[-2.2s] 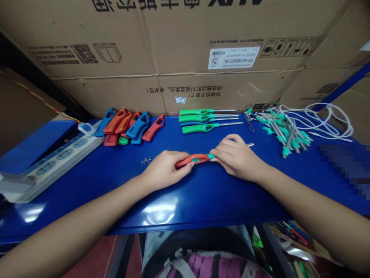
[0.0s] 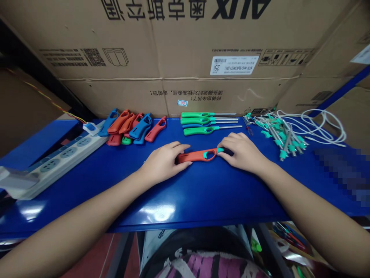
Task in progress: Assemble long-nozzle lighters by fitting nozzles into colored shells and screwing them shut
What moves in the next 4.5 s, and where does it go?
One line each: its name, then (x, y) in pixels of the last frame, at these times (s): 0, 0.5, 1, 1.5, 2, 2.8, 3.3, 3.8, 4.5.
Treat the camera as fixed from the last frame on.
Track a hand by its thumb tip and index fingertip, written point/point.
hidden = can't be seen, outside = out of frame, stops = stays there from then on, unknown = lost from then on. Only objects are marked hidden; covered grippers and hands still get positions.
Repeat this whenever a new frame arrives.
orange long-nozzle lighter: (203, 155) (205, 155) (208, 160) (211, 166) (205, 170) (205, 170) (206, 168) (208, 166) (208, 166)
small purple-handled screwdriver: (248, 126) (248, 126) (257, 121) (173, 142) (143, 153) (146, 153) (153, 147) (190, 142) (188, 137)
tiny screw: hidden hidden hidden hidden hidden (147, 162) (151, 156) (174, 149) (172, 147)
left hand: (191, 162)/(192, 148) (188, 163)/(189, 156) (189, 171)/(197, 163) (197, 180)/(203, 170) (197, 181)/(202, 171) (197, 181)/(203, 169) (199, 182)/(200, 170) (172, 155)/(173, 144) (172, 150)/(174, 150)
right hand: (217, 152)/(219, 150) (243, 135)/(243, 132) (254, 122)/(249, 123) (185, 129)/(189, 134) (161, 140)/(165, 142) (170, 141)/(172, 143) (180, 135)/(182, 137) (213, 134)/(211, 135) (211, 127)/(209, 131)

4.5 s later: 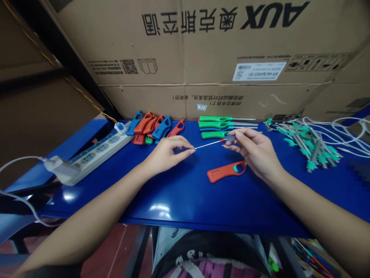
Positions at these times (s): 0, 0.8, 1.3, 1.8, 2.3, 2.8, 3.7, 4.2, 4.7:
small purple-handled screwdriver: (223, 141) (221, 144) (232, 139) (230, 143) (232, 144) (233, 145) (232, 150) (235, 149) (231, 152)
tiny screw: hidden (168, 159) (191, 148) (206, 163) (206, 160) (206, 160) (217, 171) stops
left hand: (194, 151)/(195, 152) (169, 154)/(169, 159) (192, 149)/(189, 149) (207, 164)/(204, 164) (207, 164)/(205, 163) (208, 163)/(204, 163) (217, 175)/(217, 177) (223, 173)/(223, 174) (219, 187)/(221, 163)
right hand: (235, 132)/(232, 135) (231, 135)/(228, 136) (245, 125)/(237, 132) (232, 136)/(232, 134) (234, 136)/(234, 137) (236, 138)/(235, 137) (228, 151)/(229, 136) (229, 153)/(230, 133) (231, 153)/(229, 135)

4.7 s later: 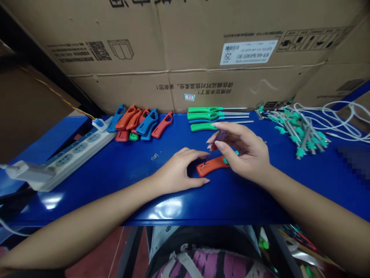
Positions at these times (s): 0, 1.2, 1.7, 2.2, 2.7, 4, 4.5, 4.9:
small purple-handled screwdriver: (215, 145) (210, 151) stops
left hand: (208, 182)/(210, 157) (205, 177)/(205, 169) stops
right hand: (217, 146)/(213, 126) (211, 159)/(203, 138) (210, 160)/(202, 141) (207, 159)/(200, 143) (210, 156)/(200, 143) (213, 149)/(198, 135) (214, 150)/(200, 139) (212, 148)/(202, 137)

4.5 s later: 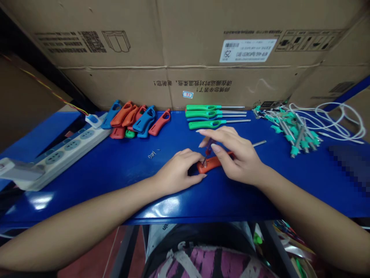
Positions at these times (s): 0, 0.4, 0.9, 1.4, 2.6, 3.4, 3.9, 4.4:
right hand: (213, 147)/(200, 136) (211, 145)/(202, 134) (214, 140)/(201, 131) (210, 148)/(203, 139) (212, 148)/(196, 143) (210, 150)/(194, 141) (208, 151)/(197, 145) (208, 151)/(198, 146)

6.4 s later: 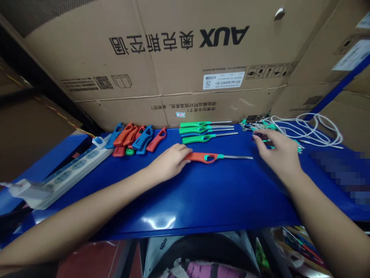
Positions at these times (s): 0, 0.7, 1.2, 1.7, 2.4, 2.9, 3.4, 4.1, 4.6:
orange long-nozzle lighter: (207, 158) (201, 121) stops
small purple-handled screwdriver: (261, 137) (264, 135) (264, 134) (251, 139) stops
red lighter shell half: (157, 140) (157, 140) (157, 140) (157, 140) (157, 140) (159, 137) (161, 134) (206, 164) (205, 164)
red lighter shell half: (157, 142) (157, 142) (157, 142) (157, 142) (157, 142) (160, 139) (162, 136) (206, 166) (205, 166)
left hand: (189, 160)/(193, 154) (189, 122)/(191, 122) (187, 124)/(189, 122) (184, 123)/(186, 121) (190, 141)/(188, 138) (179, 129)/(174, 128) (168, 136)/(164, 134) (199, 170)/(204, 159) (197, 169)/(199, 158)
right hand: (255, 137)/(252, 133) (258, 135)/(255, 133) (258, 136)/(255, 134) (254, 144)/(249, 142) (253, 146)/(247, 145) (251, 147)/(246, 144) (242, 145)/(239, 142) (219, 171)/(221, 168) (218, 170)/(221, 167)

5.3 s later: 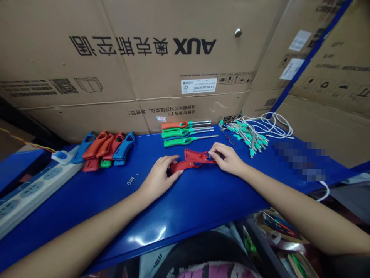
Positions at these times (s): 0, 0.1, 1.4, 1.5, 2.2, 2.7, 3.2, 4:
red lighter shell half: (199, 157) (196, 174) (195, 173) (195, 172) (191, 174) (193, 174) stops
red lighter shell half: (185, 165) (187, 164) stops
metal nozzle with white wires: hidden hidden (262, 127) (261, 121) (210, 153) (209, 156) (205, 169) (210, 170)
left hand: (181, 170)/(180, 159) (180, 170)/(180, 158) (184, 179)/(188, 170) (182, 179)/(189, 169) (181, 180)/(185, 171) (185, 174)/(187, 159) (181, 165)/(185, 162) (184, 172)/(191, 169)
right hand: (210, 153)/(212, 159) (206, 161)/(210, 166) (260, 131)/(262, 129) (258, 128)/(260, 126) (211, 158)/(213, 156) (210, 160)/(211, 158) (211, 171)/(207, 173) (216, 172)/(218, 172)

